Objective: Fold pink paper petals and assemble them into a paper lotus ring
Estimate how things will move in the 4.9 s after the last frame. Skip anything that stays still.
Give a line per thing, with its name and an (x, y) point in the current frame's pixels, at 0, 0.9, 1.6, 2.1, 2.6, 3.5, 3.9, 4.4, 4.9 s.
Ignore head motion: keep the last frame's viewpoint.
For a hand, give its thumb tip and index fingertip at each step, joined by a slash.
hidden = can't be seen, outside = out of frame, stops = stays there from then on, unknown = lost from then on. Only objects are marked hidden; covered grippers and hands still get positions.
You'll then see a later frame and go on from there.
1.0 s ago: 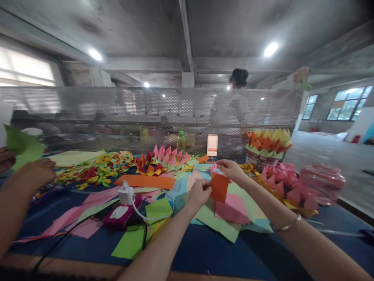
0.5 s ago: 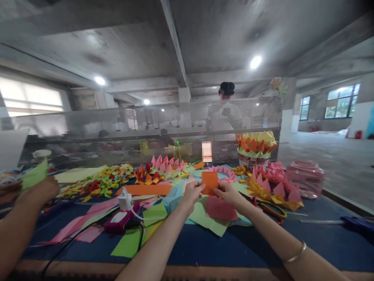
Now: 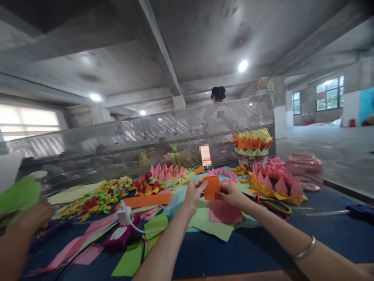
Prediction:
orange paper square: (212, 187) (206, 198) (207, 190) (208, 190) (207, 191) (210, 186) (210, 186) (209, 189) (208, 189)
left hand: (208, 182)/(209, 183) (209, 184)/(208, 184) (202, 179)/(203, 182) (203, 180)/(202, 183) (201, 180)/(201, 182) (203, 181)/(201, 186) (206, 186)/(202, 189) (204, 183)/(202, 184) (209, 186)/(207, 189)
right hand: (217, 195)/(217, 196) (215, 202)/(217, 204) (215, 199)/(217, 202) (216, 197)/(217, 200) (216, 197)/(218, 200) (218, 194)/(221, 197) (218, 193)/(221, 197) (217, 195)/(219, 199) (216, 196)/(220, 200)

